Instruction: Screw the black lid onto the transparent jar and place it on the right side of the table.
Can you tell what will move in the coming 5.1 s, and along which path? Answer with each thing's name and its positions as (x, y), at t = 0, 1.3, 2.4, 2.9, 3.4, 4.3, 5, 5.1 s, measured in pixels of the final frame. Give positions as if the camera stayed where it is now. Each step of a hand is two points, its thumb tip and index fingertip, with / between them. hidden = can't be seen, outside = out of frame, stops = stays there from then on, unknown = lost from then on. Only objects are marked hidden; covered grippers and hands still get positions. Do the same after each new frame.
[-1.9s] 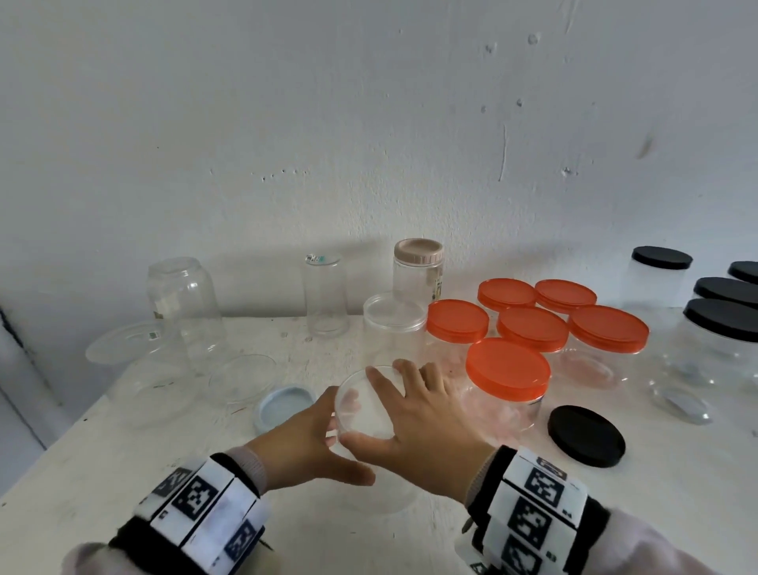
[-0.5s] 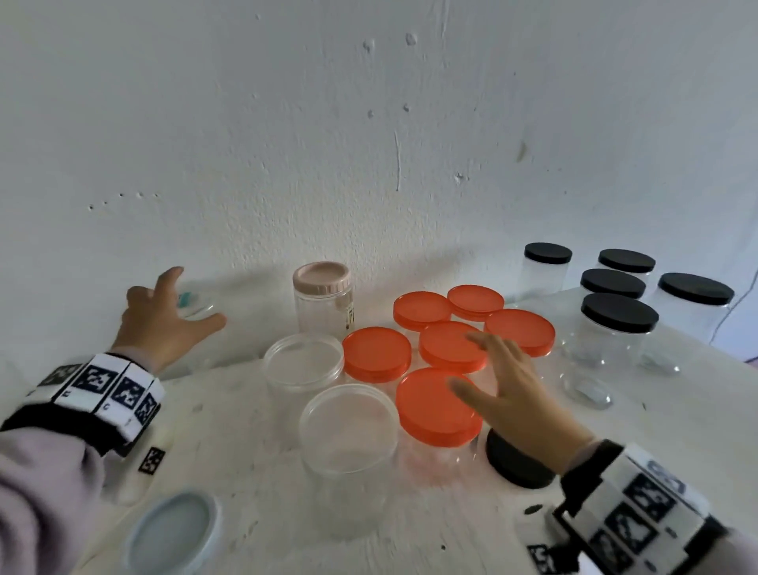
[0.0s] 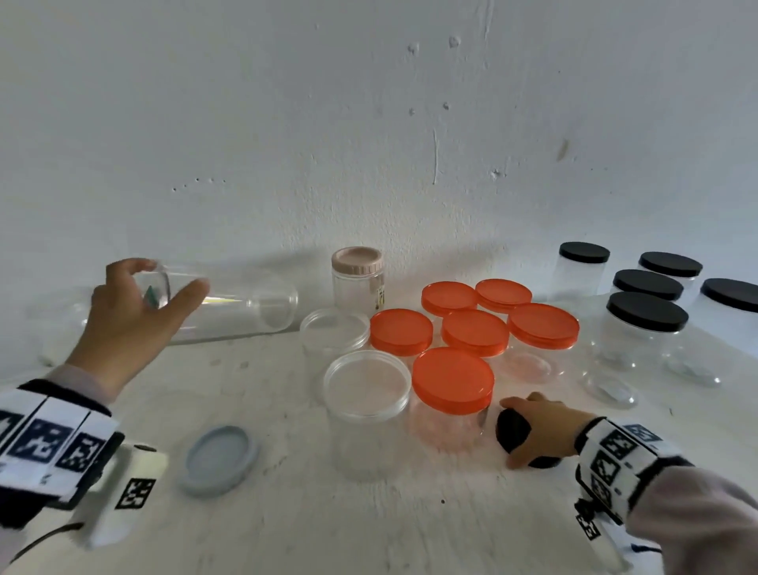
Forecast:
tall transparent jar: (223, 301) (269, 501) (231, 556) (232, 562) (231, 559) (230, 557) stops
black lid: (527, 437) (290, 394) (252, 438) stops
left hand: (202, 286)/(159, 269) (294, 560)/(271, 454) (304, 478)/(263, 400) stops
right hand: (504, 464)/(500, 397) (272, 419)/(256, 330) (255, 471)/(210, 400) (209, 476)/(245, 396) (219, 481)/(247, 398) (252, 482)/(223, 390) (248, 475)/(220, 384) (238, 477)/(231, 396)

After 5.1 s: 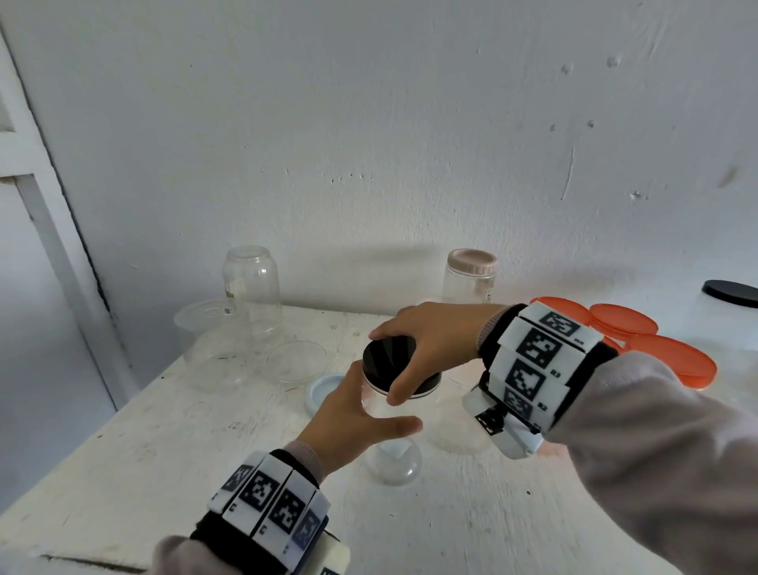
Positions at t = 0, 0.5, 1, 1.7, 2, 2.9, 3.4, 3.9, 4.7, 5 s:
right hand: (377, 396)/(369, 341) (383, 393)/(366, 334) (381, 393)/(364, 334) (370, 393)/(369, 339) (375, 396)/(365, 338) (358, 386)/(378, 336) (360, 391)/(373, 341) (359, 386)/(376, 341) (380, 398)/(352, 348) (360, 388)/(366, 342)

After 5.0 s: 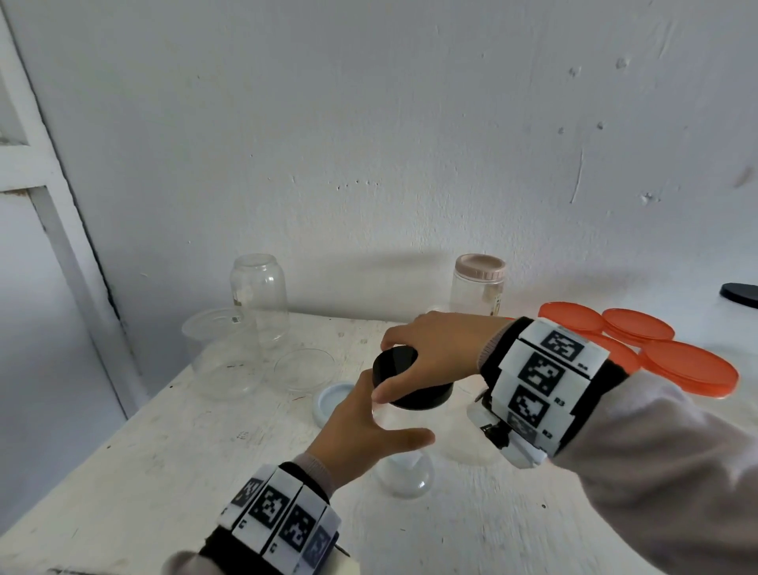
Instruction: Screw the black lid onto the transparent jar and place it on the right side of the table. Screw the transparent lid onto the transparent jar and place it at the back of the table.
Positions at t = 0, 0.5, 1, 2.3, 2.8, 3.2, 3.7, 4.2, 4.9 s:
tall transparent jar: (407, 439) (408, 438) (407, 438) (474, 469) (710, 452) (699, 447) (690, 446) stops
black lid: (412, 378) (412, 377) (412, 377) (502, 389) (750, 391) (731, 383) (698, 375) stops
transparent lid: (304, 370) (304, 370) (304, 370) hidden (311, 367) (311, 367) (308, 338) (204, 323) (87, 350)
left hand: (435, 431)/(403, 366) (435, 430)/(402, 363) (436, 427)/(400, 361) (336, 380)/(328, 344) (337, 370)/(316, 346) (331, 378)/(311, 357) (341, 353)/(313, 323) (222, 343)/(218, 296) (95, 359)/(98, 319)
right hand: (369, 399)/(374, 351) (372, 400)/(377, 351) (371, 398)/(376, 347) (482, 415)/(477, 362) (702, 409)/(733, 379) (702, 406)/(730, 383) (562, 355)/(576, 323) (277, 358)/(292, 319) (185, 358)/(230, 315)

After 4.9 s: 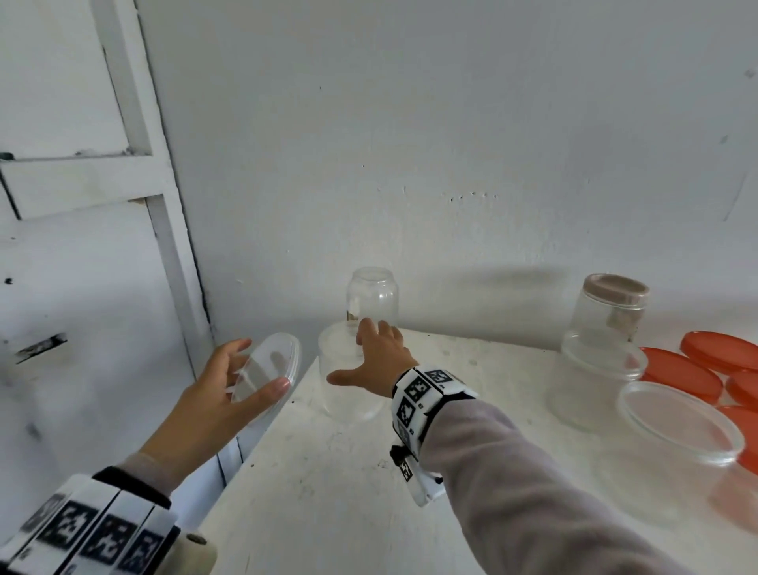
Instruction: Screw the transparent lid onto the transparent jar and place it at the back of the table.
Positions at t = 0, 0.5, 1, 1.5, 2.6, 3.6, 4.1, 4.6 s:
wide transparent jar: (351, 371) (364, 373) (441, 391) (432, 406) (418, 440) (434, 472) (422, 482) (424, 482)
transparent lid: (267, 372) (281, 385) (318, 383) (344, 375) (375, 364) (449, 434) (431, 438) (431, 435)
left hand: (284, 384)/(254, 335) (301, 385)/(270, 341) (336, 395)/(307, 334) (363, 369)/(328, 327) (390, 366)/(358, 314) (462, 477)/(420, 350) (438, 491)/(429, 412) (438, 488)/(423, 408)
right hand: (328, 378)/(361, 332) (359, 404)/(380, 323) (404, 432)/(424, 342) (448, 408)/(474, 384) (420, 497)/(440, 409) (432, 511)/(449, 404) (416, 469)/(391, 380) (401, 477)/(398, 382)

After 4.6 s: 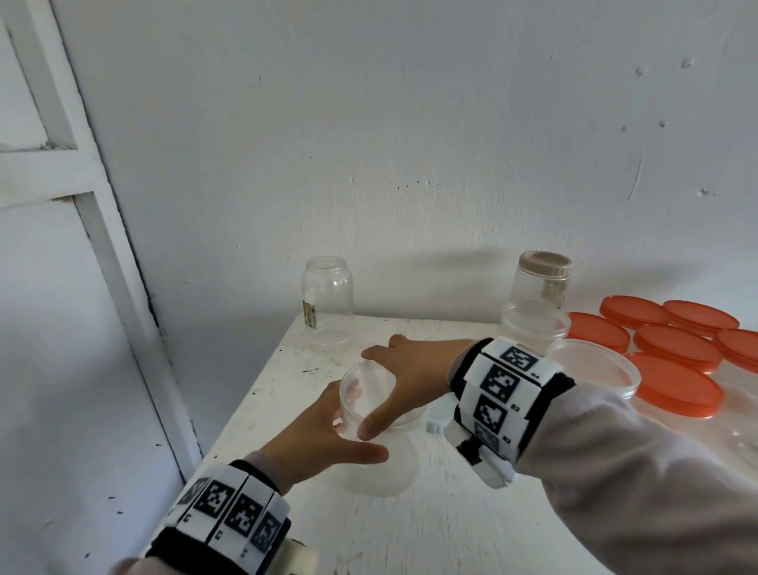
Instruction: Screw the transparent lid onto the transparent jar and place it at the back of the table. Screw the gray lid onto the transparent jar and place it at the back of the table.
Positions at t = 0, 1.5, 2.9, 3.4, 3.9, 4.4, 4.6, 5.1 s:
wide transparent jar: (381, 443) (382, 444) (382, 444) (383, 445) (390, 433) (424, 397) (451, 337) (462, 340)
transparent lid: (383, 396) (384, 396) (382, 400) (384, 399) (389, 392) (425, 370) (452, 309) (464, 311)
left hand: (395, 447)/(378, 379) (395, 447)/(376, 380) (394, 446)/(371, 376) (396, 449)/(374, 378) (386, 461)/(362, 376) (350, 408)/(347, 354) (346, 319)/(335, 288) (354, 292)/(333, 248)
right hand: (359, 440)/(354, 359) (353, 433)/(346, 356) (362, 439)/(348, 361) (351, 431)/(360, 356) (353, 437)/(362, 359) (404, 413)/(400, 333) (424, 341)/(442, 286) (434, 327)/(464, 299)

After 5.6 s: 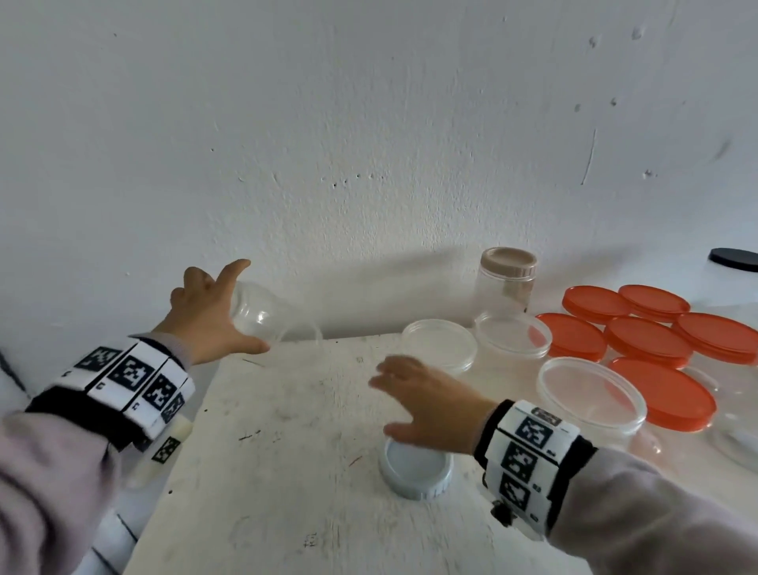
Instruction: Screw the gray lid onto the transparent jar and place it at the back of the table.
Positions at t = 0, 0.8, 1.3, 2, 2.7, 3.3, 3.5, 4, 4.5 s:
transparent jar with label: (272, 326) (313, 354) (371, 403) (403, 419) (390, 432) stops
gray lid: (416, 466) (416, 424) (429, 303) (413, 351) (392, 371) (392, 374) stops
left hand: (271, 347)/(244, 264) (296, 399)/(292, 384) (382, 459)/(344, 401) (408, 498)/(369, 409) (411, 444)/(369, 360) (413, 442)/(371, 360) (414, 442)/(373, 361) (416, 441)/(376, 369) (418, 441)/(377, 369)
right hand: (377, 426)/(363, 371) (405, 455)/(399, 375) (410, 319)/(418, 254) (399, 378)/(371, 305) (387, 404)/(343, 336) (373, 418)/(343, 342) (347, 409)/(359, 348) (344, 399)/(358, 344) (350, 406)/(349, 346)

